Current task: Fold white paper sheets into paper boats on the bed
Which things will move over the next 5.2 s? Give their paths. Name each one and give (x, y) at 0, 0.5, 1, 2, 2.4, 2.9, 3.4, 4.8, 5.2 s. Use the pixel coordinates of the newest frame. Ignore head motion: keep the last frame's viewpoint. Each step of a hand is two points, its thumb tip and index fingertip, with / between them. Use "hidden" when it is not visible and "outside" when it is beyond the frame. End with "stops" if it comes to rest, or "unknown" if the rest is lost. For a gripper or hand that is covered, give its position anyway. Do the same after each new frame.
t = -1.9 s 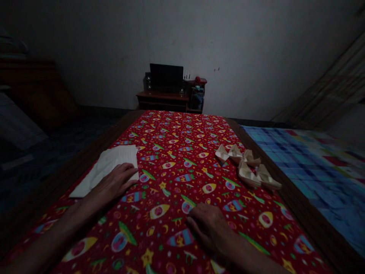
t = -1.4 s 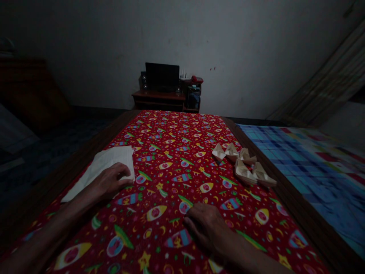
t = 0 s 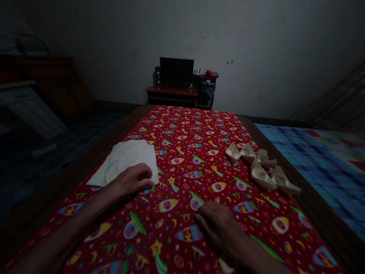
white lined paper sheet: (136, 164) (137, 164) (137, 164) (131, 162) (189, 184) (197, 194) (198, 198) (198, 180) (198, 180)
left hand: (153, 181)/(150, 179) (151, 183)/(155, 177) (159, 183)/(159, 179) (145, 165)/(143, 166) (191, 213)/(188, 216) (178, 216)/(196, 204) (180, 218)/(191, 213) (197, 200)/(205, 188) (198, 203)/(206, 192)
right hand: (198, 216)/(201, 222) (199, 216)/(201, 223) (199, 217)/(201, 224) (198, 216)/(200, 221) (200, 210)/(195, 192) (219, 218)/(208, 213) (219, 221)/(204, 210) (212, 182)/(215, 189) (211, 182)/(215, 189)

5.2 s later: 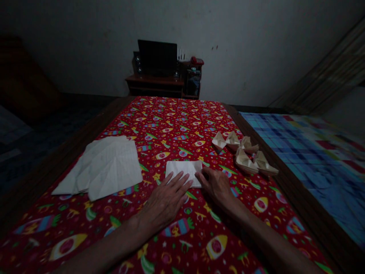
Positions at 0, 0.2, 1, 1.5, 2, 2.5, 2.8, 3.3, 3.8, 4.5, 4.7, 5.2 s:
white lined paper sheet: (184, 174) (184, 174) (185, 175) (184, 175) (184, 174) (186, 174) (186, 174) (182, 190) (184, 190) (184, 186) stops
left hand: (186, 196)/(194, 184) (186, 198)/(194, 183) (184, 199)/(192, 190) (164, 197)/(175, 187) (175, 190)/(179, 172) (173, 187)/(176, 168) (168, 183)/(178, 169) (167, 194)/(178, 190) (171, 199)/(174, 200) (170, 188)/(172, 170) (173, 188)/(180, 180) (186, 206)/(194, 190)
right hand: (198, 173)/(202, 179) (198, 174)/(203, 179) (189, 211)/(187, 185) (198, 203)/(195, 185) (188, 192)/(177, 182) (184, 193)/(175, 179) (185, 192)/(176, 177) (192, 204)/(184, 198) (202, 201)/(197, 204) (198, 188)/(202, 196) stops

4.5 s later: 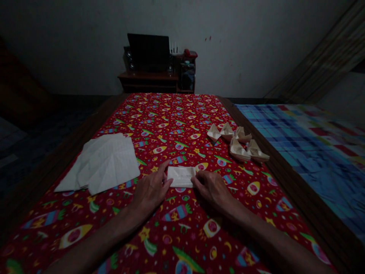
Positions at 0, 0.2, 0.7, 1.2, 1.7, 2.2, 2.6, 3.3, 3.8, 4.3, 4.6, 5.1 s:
left hand: (169, 179)/(169, 163) (171, 179)/(177, 171) (184, 195)/(191, 180) (185, 196)/(188, 187) (168, 198)/(179, 186) (163, 197)/(171, 186) (164, 192)/(172, 183) (179, 198)/(179, 196) (178, 188)/(175, 194) (179, 184)/(173, 188) stops
right hand: (194, 178)/(199, 185) (194, 178)/(198, 184) (194, 177)/(198, 184) (191, 197)/(184, 182) (194, 211)/(189, 187) (197, 198)/(192, 188) (194, 181)/(198, 182) (191, 195)/(191, 197) (196, 188)/(196, 191) (198, 191)/(191, 190) (196, 199)/(190, 195) (195, 198)/(190, 194)

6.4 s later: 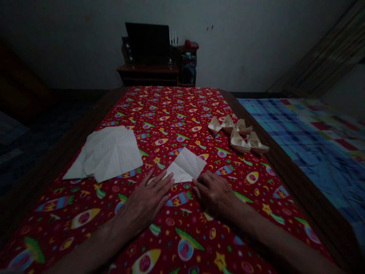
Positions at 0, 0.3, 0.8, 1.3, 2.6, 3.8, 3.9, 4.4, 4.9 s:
white lined paper sheet: (184, 167) (185, 167) (188, 167) (190, 173) (183, 168) (185, 168) stops
left hand: (168, 194)/(177, 182) (178, 191)/(187, 180) (175, 180)/(186, 174) (174, 189)/(187, 178) (179, 195)/(186, 187) (182, 200)/(188, 185) (181, 200)/(188, 185) (180, 196)/(189, 184) (180, 178)/(187, 169)
right hand: (195, 187)/(195, 185) (200, 172)/(200, 173) (202, 172)/(200, 165) (206, 189)/(197, 182) (190, 171)/(194, 174) (194, 182)/(183, 174) (198, 189)/(184, 178) (194, 200)/(187, 180) (195, 191)/(188, 182)

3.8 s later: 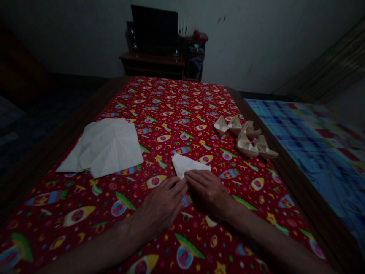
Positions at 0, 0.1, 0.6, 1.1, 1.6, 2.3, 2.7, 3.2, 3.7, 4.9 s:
left hand: (183, 203)/(190, 186) (181, 202)/(189, 187) (181, 199)/(191, 186) (181, 178)/(190, 170) (182, 176)/(184, 166) (186, 168)/(181, 168) (186, 168)/(184, 156) (171, 196)/(183, 179) (174, 199)/(185, 187) (178, 169)/(183, 162)
right hand: (197, 185)/(186, 175) (200, 192)/(186, 180) (195, 204)/(189, 182) (197, 194)/(190, 184) (192, 180)/(193, 180) (191, 179)/(189, 175) (192, 180)/(185, 176) (190, 180)/(183, 176) (190, 180)/(184, 176) (194, 180)/(187, 171)

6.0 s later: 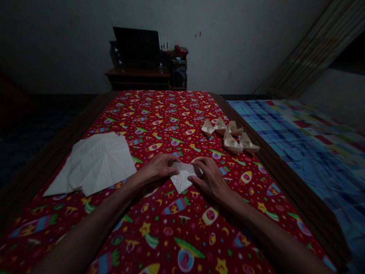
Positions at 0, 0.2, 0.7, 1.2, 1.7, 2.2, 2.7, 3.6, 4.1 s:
left hand: (178, 171)/(181, 166) (178, 170)/(178, 168) (174, 171)/(175, 174) (169, 188)/(182, 178) (169, 189)/(174, 174) (173, 172)/(174, 159) (172, 170)/(169, 170) (171, 182)/(171, 183) (168, 174)/(164, 181)
right hand: (191, 177)/(192, 166) (191, 177)/(193, 166) (194, 177)/(194, 179) (192, 193)/(190, 183) (198, 192)/(193, 185) (195, 178)/(199, 168) (197, 175)/(199, 174) (195, 179)/(193, 180) (197, 171)/(198, 175)

